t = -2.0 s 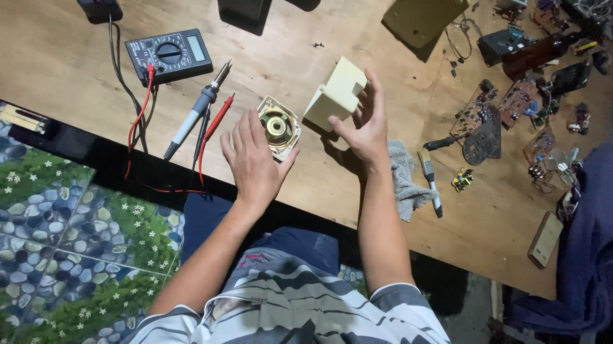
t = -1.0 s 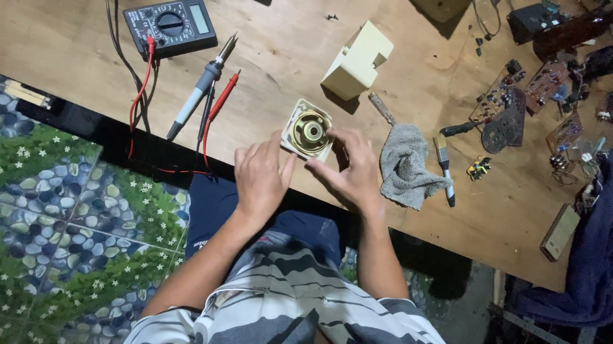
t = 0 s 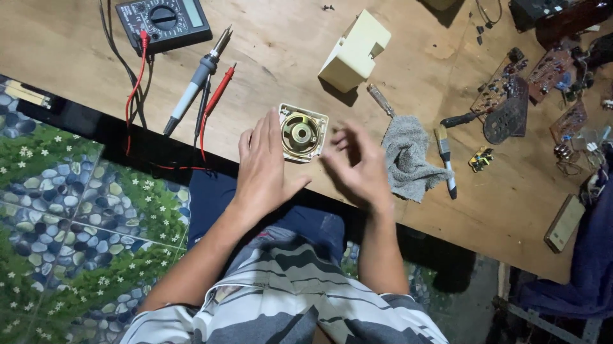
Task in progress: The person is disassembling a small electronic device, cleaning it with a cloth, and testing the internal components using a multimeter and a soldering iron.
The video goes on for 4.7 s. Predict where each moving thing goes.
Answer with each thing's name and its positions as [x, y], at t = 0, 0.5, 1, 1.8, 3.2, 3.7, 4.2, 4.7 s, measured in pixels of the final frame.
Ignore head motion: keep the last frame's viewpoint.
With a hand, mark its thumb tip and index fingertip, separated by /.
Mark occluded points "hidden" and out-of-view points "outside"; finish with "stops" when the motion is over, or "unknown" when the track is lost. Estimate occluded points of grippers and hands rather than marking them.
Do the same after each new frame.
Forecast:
speaker driver in square cream frame: [301, 134] [302, 132] [302, 132] [304, 127] [297, 108] stops
clear-handled tester screwdriver: [384, 104] [380, 112] [374, 112] [391, 119] [377, 124] stops
red multimeter probe: [219, 90] [219, 90] [219, 90] [219, 90] [219, 90] [233, 98] [311, 145] [324, 143]
black multimeter probe: [202, 105] [202, 105] [202, 105] [202, 105] [202, 105] [225, 96] [311, 158] [328, 153]
left hand: [303, 182]/[276, 111] [325, 166]/[278, 100] [322, 167]/[281, 98] [317, 163]/[288, 92] [224, 127]/[194, 102] [225, 112]/[215, 116] [302, 172]/[296, 171] [309, 164]/[306, 168]
right hand: [320, 153]/[337, 121] [377, 115]/[382, 109] [374, 113]/[416, 86] [395, 115]/[426, 95] [289, 138]/[322, 101] [289, 138]/[322, 100] [299, 154]/[298, 138] [310, 150]/[308, 134]

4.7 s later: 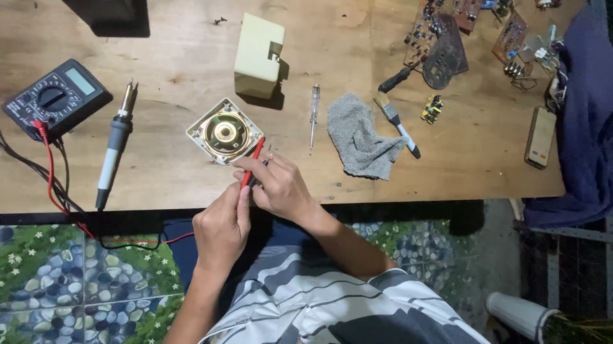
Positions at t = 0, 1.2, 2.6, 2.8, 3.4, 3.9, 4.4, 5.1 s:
red multimeter probe: [252, 162] [253, 184] [184, 193] [194, 189] [202, 188] [208, 180] [211, 172] [211, 171]
black multimeter probe: [259, 172] [271, 183] [260, 200] [276, 173] [283, 162] [275, 165] [266, 164] [264, 165]
left hand: [246, 188]/[247, 192] [242, 204]/[245, 195] [177, 185]/[206, 191] [158, 190]/[211, 198] [179, 182]/[200, 170] [188, 166]/[213, 177] stops
right hand: [240, 175]/[232, 161] [260, 167]/[250, 148] [250, 200]/[238, 189] [261, 160]/[244, 146] [270, 145]/[270, 131] [251, 158]/[254, 155] [245, 156]/[245, 154] [243, 156]/[242, 152]

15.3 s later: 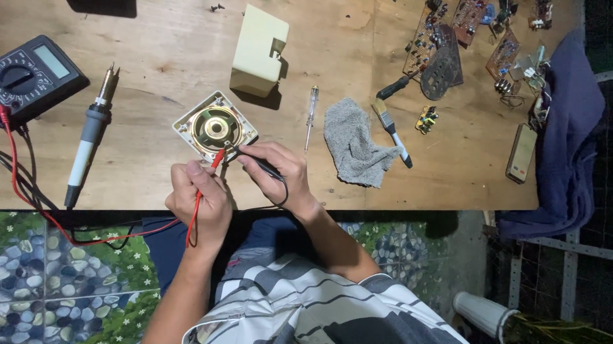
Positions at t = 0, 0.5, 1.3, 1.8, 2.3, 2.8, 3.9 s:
red multimeter probe: [212, 168] [211, 168] [213, 167] [215, 167] [214, 167] [210, 168] [120, 167]
black multimeter probe: [262, 164] [263, 164] [260, 169] [260, 175] [261, 183] [262, 185] [157, 170]
left hand: [186, 163]/[208, 176] [186, 162]/[209, 177] [189, 163]/[210, 176] [190, 163]/[208, 177] [196, 167]/[207, 172] [189, 169]/[202, 176] [84, 169]/[106, 165]
right hand: [241, 157]/[240, 149] [242, 157]/[239, 148] [238, 159]/[237, 149] [238, 162]/[236, 155] [239, 169]/[237, 158] [240, 171]/[239, 160] [166, 157]/[157, 150]

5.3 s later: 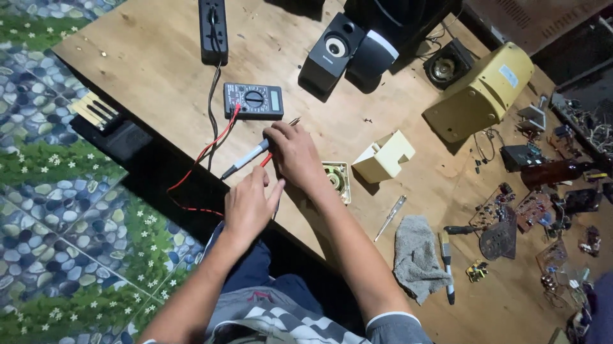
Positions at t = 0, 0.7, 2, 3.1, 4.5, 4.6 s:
grey and pale blue soldering iron: [259, 150] [340, 168] [366, 242] stops
left hand: [281, 182]/[264, 185] [312, 236]/[281, 260] [312, 190]/[327, 168] [310, 191]/[323, 173] stops
right hand: [276, 149]/[266, 130] [351, 145]/[358, 142] [351, 224]/[359, 222] stops

